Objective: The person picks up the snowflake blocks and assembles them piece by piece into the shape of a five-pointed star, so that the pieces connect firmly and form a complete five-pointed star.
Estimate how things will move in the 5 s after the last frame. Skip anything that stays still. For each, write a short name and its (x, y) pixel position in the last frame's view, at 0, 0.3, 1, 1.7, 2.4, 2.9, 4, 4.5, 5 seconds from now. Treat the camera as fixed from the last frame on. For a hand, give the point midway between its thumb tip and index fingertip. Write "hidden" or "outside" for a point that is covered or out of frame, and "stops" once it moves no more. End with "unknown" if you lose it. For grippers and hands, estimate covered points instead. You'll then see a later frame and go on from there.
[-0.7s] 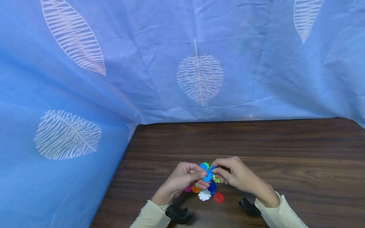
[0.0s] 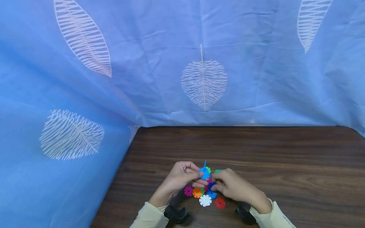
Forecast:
light blue snowflake block: (205, 174) (204, 173) (207, 176) (205, 179) (214, 153) stops
blue snowflake block: (205, 165) (204, 164) (207, 166) (207, 174) hidden hidden (219, 153) stops
dark blue snowflake block: (212, 186) (211, 167) (212, 169) (215, 163) (217, 157) stops
pink snowflake block: (189, 191) (189, 191) (189, 191) (189, 191) (189, 191) (190, 189) (199, 172) (198, 170) (202, 172)
dark green snowflake block: (217, 171) (217, 171) (217, 171) (217, 171) (217, 171) (217, 171) (217, 172) (206, 164) (207, 166)
left hand: (207, 173) (207, 172) (209, 175) (209, 173) (198, 188) (197, 194) (204, 171) stops
right hand: (215, 186) (216, 169) (216, 172) (218, 168) (225, 156) (224, 154) (220, 173) (211, 166) (211, 166)

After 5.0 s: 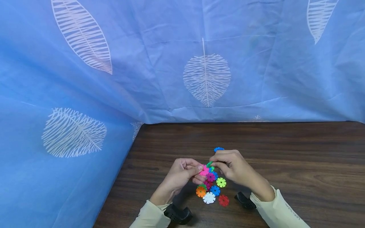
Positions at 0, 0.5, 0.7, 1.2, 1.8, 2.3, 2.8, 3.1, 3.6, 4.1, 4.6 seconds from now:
pink snowflake block: (204, 170) (204, 170) (203, 167) (204, 168) (204, 169) (206, 173) (232, 151) (237, 157) (233, 156) stops
dark green snowflake block: (209, 165) (209, 164) (204, 159) (205, 159) (207, 161) (209, 164) (239, 147) (242, 153) stops
lime yellow snowflake block: (221, 182) (221, 182) (221, 182) (220, 180) (211, 165) (211, 169) (238, 152) (241, 157) stops
orange snowflake block: (201, 192) (201, 192) (201, 192) (201, 192) (201, 192) (201, 192) (201, 192) (200, 188) (197, 182) (198, 177) (196, 170)
left hand: (208, 169) (208, 169) (208, 169) (209, 170) (209, 170) (211, 173) (206, 188) (204, 191) (202, 188) (205, 181) (201, 169)
right hand: (214, 163) (214, 165) (220, 174) (224, 180) (216, 168) (217, 171) (244, 155) (249, 160) (237, 159) (207, 184) (207, 188)

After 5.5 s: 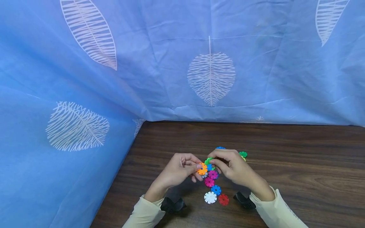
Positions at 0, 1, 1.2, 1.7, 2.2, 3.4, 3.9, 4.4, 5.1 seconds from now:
orange snowflake block: (202, 168) (205, 170) (205, 170) (203, 168) (202, 167) (222, 158) (255, 162) stops
light green snowflake block: (209, 161) (209, 162) (206, 162) (203, 159) (202, 157) (227, 151) (261, 156) stops
pink snowflake block: (209, 182) (209, 182) (209, 182) (210, 179) (211, 160) (231, 156) (262, 161) stops
blue snowflake block: (200, 169) (200, 169) (200, 169) (200, 169) (200, 169) (200, 169) (200, 169) (198, 171) (207, 175)
pink snowflake block: (213, 175) (213, 175) (213, 175) (213, 175) (213, 175) (213, 175) (213, 175) (213, 175) (222, 177)
left hand: (207, 166) (209, 169) (207, 170) (206, 168) (205, 166) (202, 167) (204, 168) (202, 172) (211, 171)
right hand: (213, 163) (212, 163) (213, 172) (213, 179) (215, 163) (235, 159) (270, 164) (269, 165) (221, 178)

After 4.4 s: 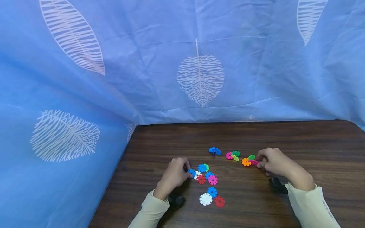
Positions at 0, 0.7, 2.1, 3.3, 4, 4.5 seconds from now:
blue snowflake block: (192, 173) (199, 176) (198, 170) (196, 164) (197, 166) (199, 166)
pink snowflake block: (213, 180) (211, 177) (202, 164) (196, 156) (198, 158) (199, 157)
blue snowflake block: (209, 176) (209, 176) (209, 176) (206, 167) (204, 162) (205, 161)
left hand: (196, 173) (203, 172) (202, 166) (198, 163) (200, 165) (202, 165)
right hand: (261, 163) (214, 178) (207, 165) (209, 171) (209, 162) (210, 163)

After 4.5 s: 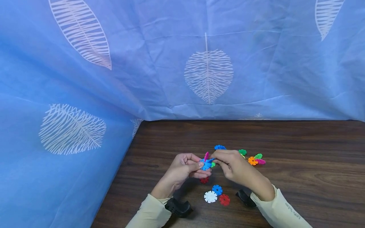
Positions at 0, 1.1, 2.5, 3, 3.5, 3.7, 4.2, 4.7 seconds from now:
blue snowflake block: (205, 165) (209, 166) (233, 170) stops
pink snowflake block: (206, 156) (212, 158) (238, 164) stops
blue snowflake block: (212, 160) (214, 163) hidden (240, 170) stops
red snowflake block: (205, 180) (205, 180) (204, 177) (203, 168) stops
blue snowflake block: (217, 190) (217, 190) (217, 190) (217, 190) (214, 186) (212, 181) (210, 159) (208, 161)
left hand: (209, 163) (212, 164) (209, 175) (209, 170) (208, 168) (207, 167) (207, 163) (208, 164)
right hand: (217, 161) (220, 165) (237, 168) (219, 190) (216, 188) (213, 181) (214, 162) (212, 164)

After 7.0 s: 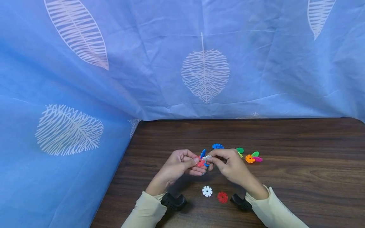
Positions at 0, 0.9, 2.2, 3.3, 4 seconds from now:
red snowflake block: (200, 162) (199, 163) (190, 152) (200, 160) (195, 160)
white snowflake block: (206, 158) (205, 157) (198, 160) (203, 163) (205, 167)
white snowflake block: (207, 191) (207, 191) (212, 154) stops
left hand: (203, 160) (202, 157) (204, 151) (208, 154) (213, 158)

